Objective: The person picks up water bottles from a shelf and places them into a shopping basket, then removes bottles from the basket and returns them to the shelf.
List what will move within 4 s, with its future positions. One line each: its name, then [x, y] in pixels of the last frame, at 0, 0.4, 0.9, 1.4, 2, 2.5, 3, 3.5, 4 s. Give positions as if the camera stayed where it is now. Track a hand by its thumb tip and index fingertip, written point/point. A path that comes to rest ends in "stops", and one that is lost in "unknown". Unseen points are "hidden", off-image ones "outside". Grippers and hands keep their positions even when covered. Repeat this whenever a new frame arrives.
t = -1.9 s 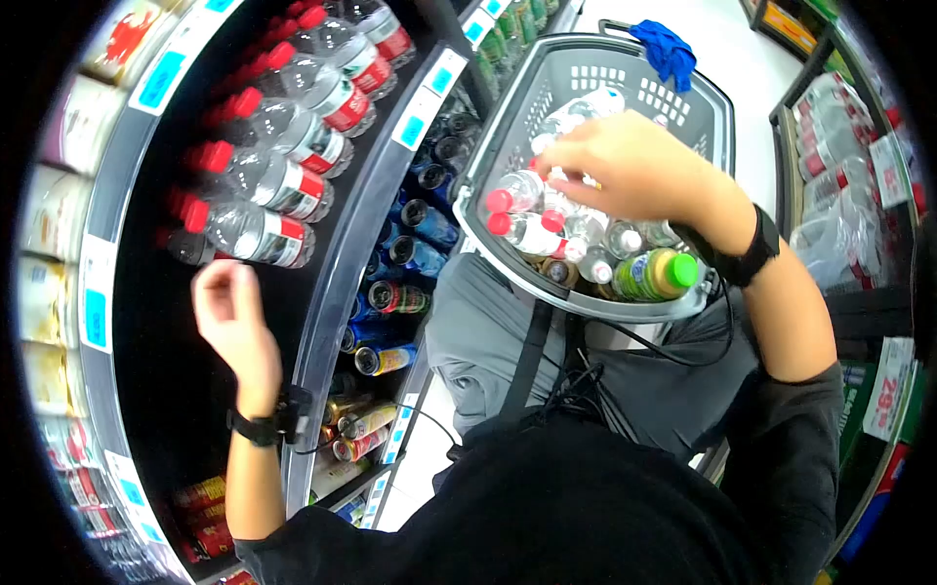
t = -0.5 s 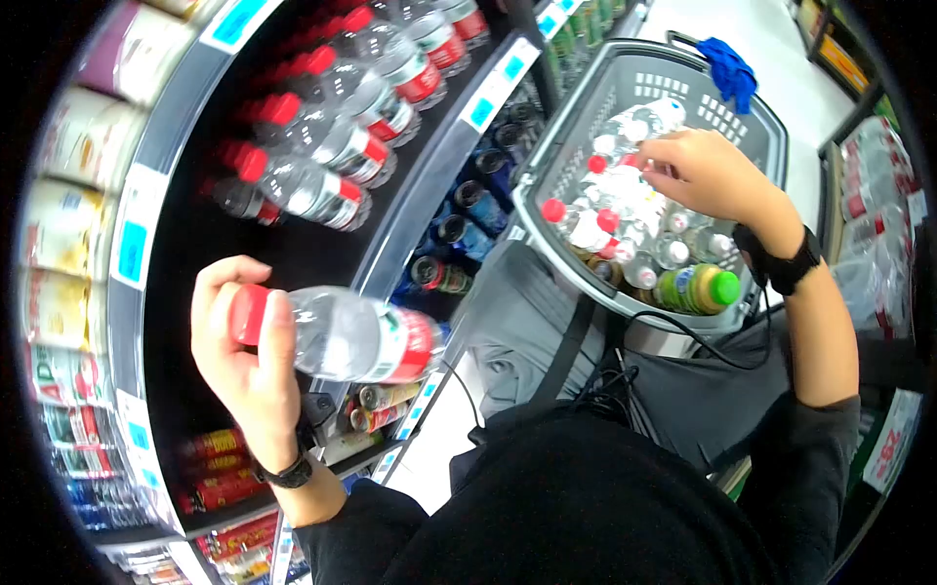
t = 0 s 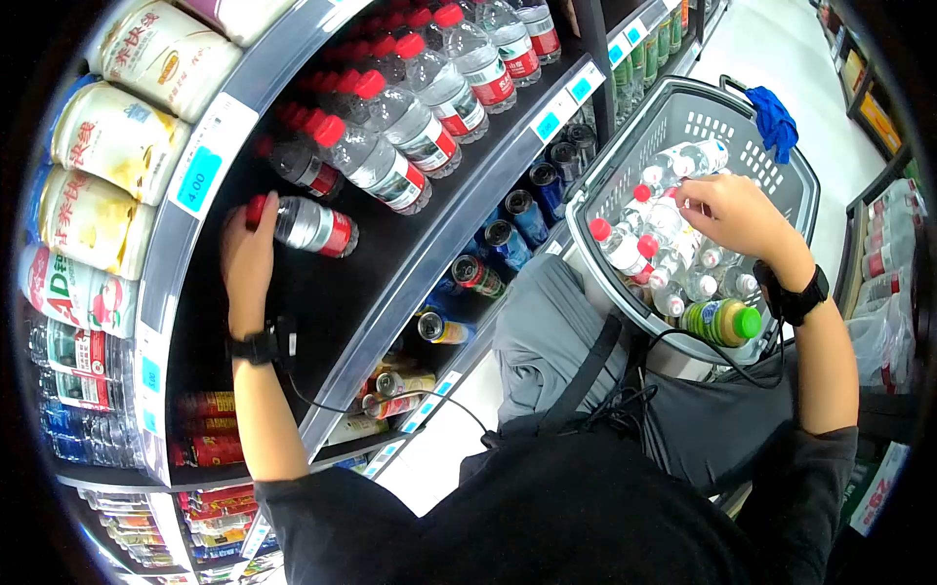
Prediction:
red-capped water bottle: [307, 225] [315, 186] [319, 179] [319, 179] [319, 179] [319, 179] hidden hidden hidden
red-capped water bottle: [653, 249] [653, 249] [653, 249] [652, 254] [677, 226] [365, 242] [324, 209] [328, 196] [339, 188]
left hand: [271, 191]/[265, 209] [282, 150]/[274, 162] [322, 190]/[301, 167] [540, 288]/[541, 272] [618, 302]/[602, 244] [425, 252]/[374, 220] [346, 209]/[330, 192] [342, 199]/[325, 188] [361, 237]/[337, 215]
right hand: [693, 209]/[693, 205] [697, 209]/[695, 207] [682, 237]/[673, 222] [656, 266]/[642, 242] [673, 215]/[675, 201] [643, 278]/[637, 229] [644, 237]/[643, 219] [641, 238]/[640, 223] [652, 228]/[654, 218]

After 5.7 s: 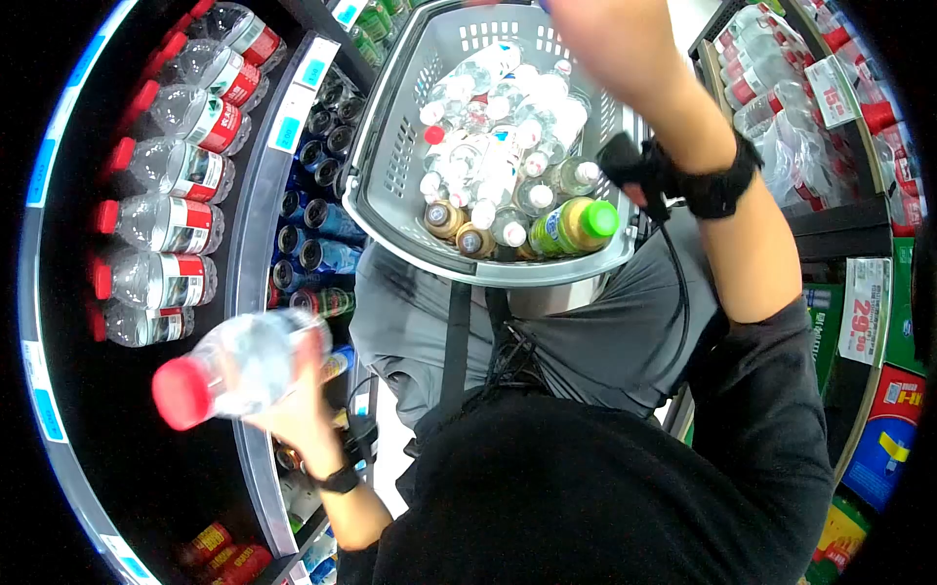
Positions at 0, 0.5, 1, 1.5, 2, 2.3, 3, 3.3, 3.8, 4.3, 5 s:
red-capped water bottle: [249, 364] [160, 429] [165, 346] [159, 337] stops
gray plastic shopping basket: [498, 143] [492, 143] [478, 144] [495, 136] [414, 164] [442, 140] [502, 141] [505, 136] [503, 135] [498, 141] [498, 141]
left hand: [294, 339]/[244, 318] [174, 410]/[155, 406] [184, 336]/[160, 329] [182, 342]/[155, 346] [207, 362]/[189, 361] [210, 358]/[196, 358] [210, 361]/[206, 359] stops
right hand: outside outside outside outside [420, 231]/[412, 203] [488, 285]/[456, 227] [479, 272]/[475, 258] [475, 269]/[476, 258] [478, 279]/[476, 254] [436, 494]/[434, 459] [518, 192]/[459, 176]

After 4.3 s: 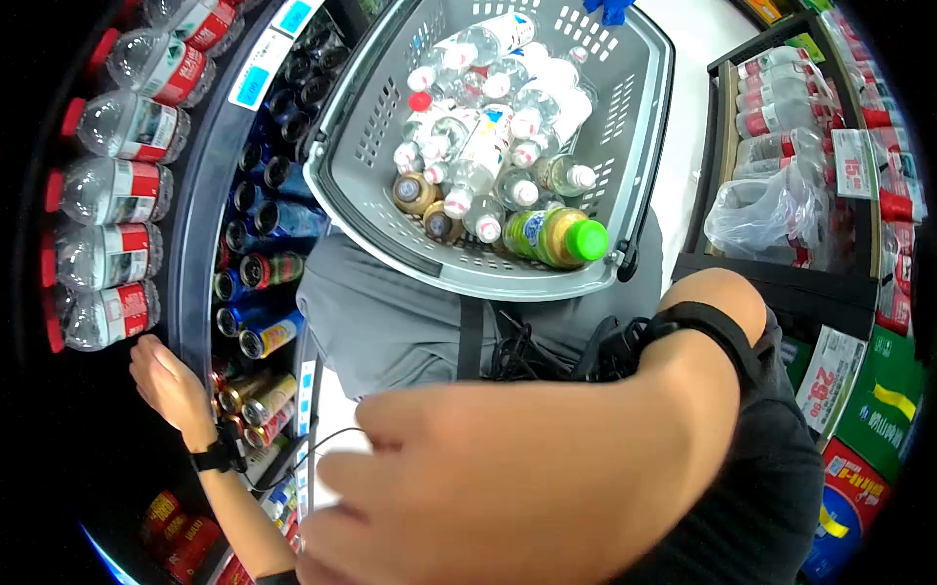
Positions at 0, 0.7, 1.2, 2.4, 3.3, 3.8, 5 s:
clear bottle with pale pink cap: [536, 107] [536, 107] [524, 117] [426, 196] [577, 122] hidden hidden
clear bottle with pale pink cap: [511, 73] [511, 73] [511, 73] [511, 73] [511, 73] [501, 58] [394, 166]
left hand: [156, 337]/[155, 337] [155, 337]/[153, 336] [154, 337]/[151, 334] [152, 345]/[154, 350] [155, 338]/[156, 342] [150, 343]/[154, 351] [155, 481]/[151, 475]
right hand: [393, 568]/[389, 532] [515, 228]/[445, 200] [547, 125]/[525, 104] [423, 126]/[453, 59] [555, 132]/[558, 113] [491, 71]/[484, 65] [416, 165]/[399, 146]

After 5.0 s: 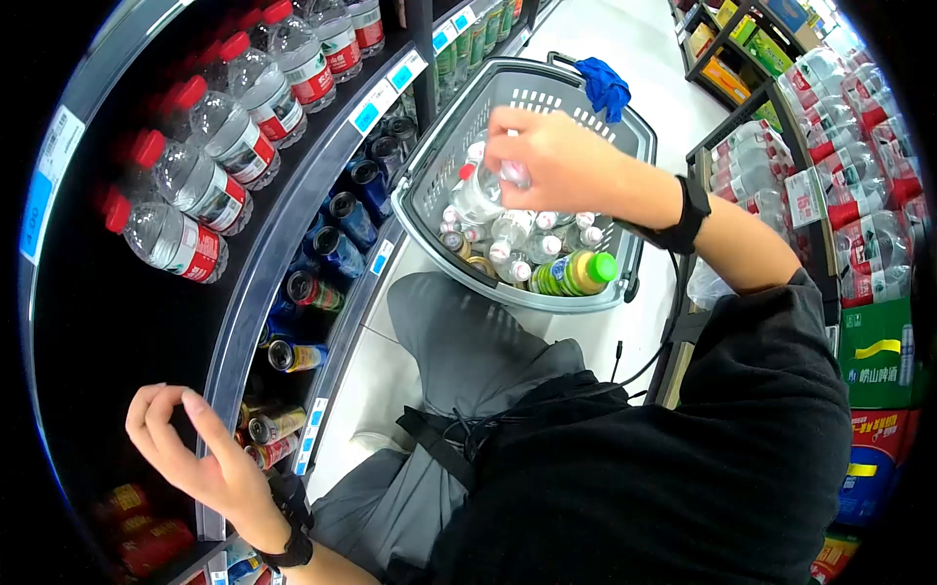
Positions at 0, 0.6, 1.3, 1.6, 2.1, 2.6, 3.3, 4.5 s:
red-capped water bottle: [470, 170] [470, 170] [470, 170] [470, 170] [470, 170] [480, 162] [482, 139] [217, 435]
clear bottle with pale pink cap: [488, 190] [493, 254] stops
clear bottle with pale pink cap: hidden [499, 138] [543, 130] [524, 164] [490, 210] stops
left hand: [187, 393]/[179, 388] [217, 405]/[210, 401] [234, 360]/[227, 359] [246, 351]/[241, 351] [244, 360]/[235, 359] [230, 403]/[220, 402] [255, 365]/[245, 365] [220, 434]/[198, 416]
right hand: [513, 184]/[506, 170] [481, 164]/[468, 139] [553, 93]/[564, 82] [530, 113]/[539, 97] [523, 193]/[537, 197] [478, 178]/[460, 161] [464, 113]/[471, 103] [518, 177]/[488, 172]

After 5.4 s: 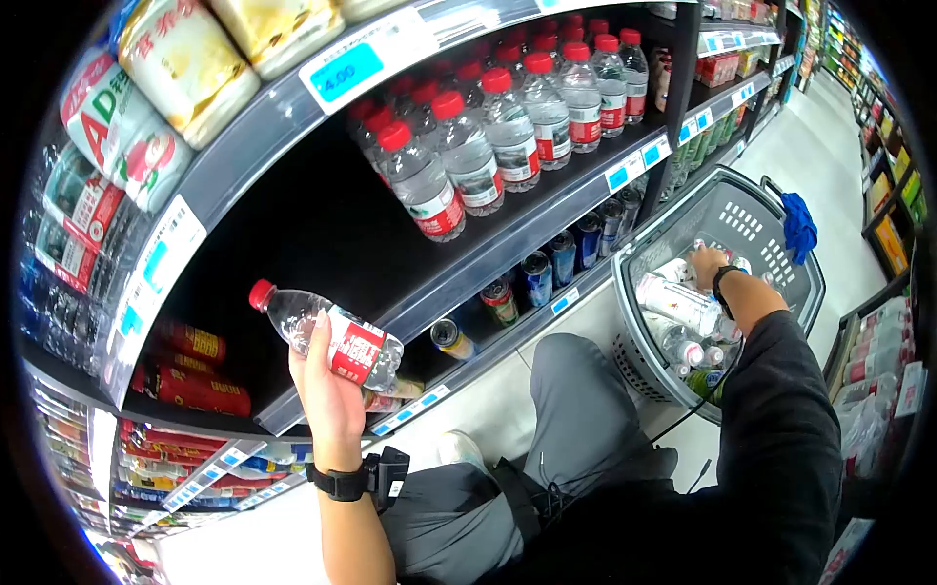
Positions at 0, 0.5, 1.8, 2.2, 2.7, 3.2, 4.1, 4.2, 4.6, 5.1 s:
red-capped water bottle: [331, 336] [327, 235] [349, 138] [349, 138] hidden hidden hidden hidden hidden hidden
red-capped water bottle: hidden [736, 245] [536, 361] [323, 222] [337, 185] [348, 169] hidden hidden hidden hidden
left hand: [314, 316]/[315, 305] [338, 224]/[321, 213] [538, 331]/[551, 310] [352, 209]/[328, 194] [352, 172]/[335, 166] [343, 169]/[327, 159] [508, 340]/[510, 328] [504, 348]/[507, 337] [408, 362]/[407, 353] [373, 376]/[378, 376]
right hand: [699, 284]/[696, 258] [739, 250]/[750, 228] [609, 454]/[606, 423] [680, 413]/[683, 372] [684, 400]/[676, 378] [684, 396]/[677, 376] [753, 288]/[751, 280] [743, 284]/[739, 276] [713, 284]/[721, 285] [718, 269]/[718, 272]

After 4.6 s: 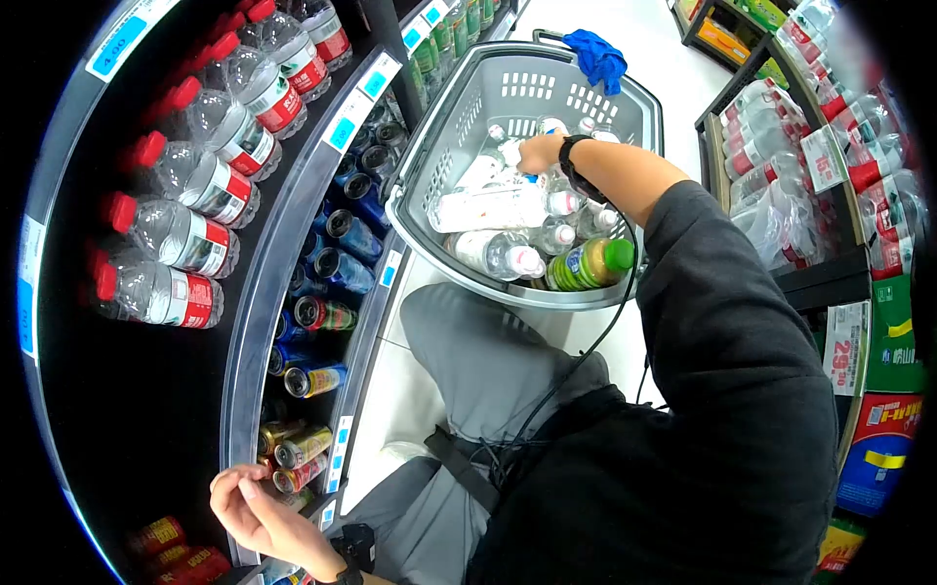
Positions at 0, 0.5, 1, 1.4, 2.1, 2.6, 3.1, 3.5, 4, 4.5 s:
red-capped water bottle: hidden hidden hidden hidden hidden hidden hidden hidden [522, 132] [286, 380]
left hand: [242, 478]/[236, 470] [234, 505]/[237, 501] [236, 507]/[239, 502] [240, 491]/[238, 481] [255, 509]/[252, 502] [263, 495]/[252, 492] [266, 506]/[254, 505] [258, 514]/[252, 512] [262, 468]/[256, 466] [279, 431]/[301, 365]
right hand: [524, 165]/[535, 160] [525, 146]/[527, 148] [560, 178]/[525, 171] [562, 174]/[534, 171] [557, 189]/[532, 187] [576, 184]/[555, 161] [558, 187]/[529, 171] [547, 175]/[523, 166] [540, 133]/[522, 104] [381, 374]/[303, 375]

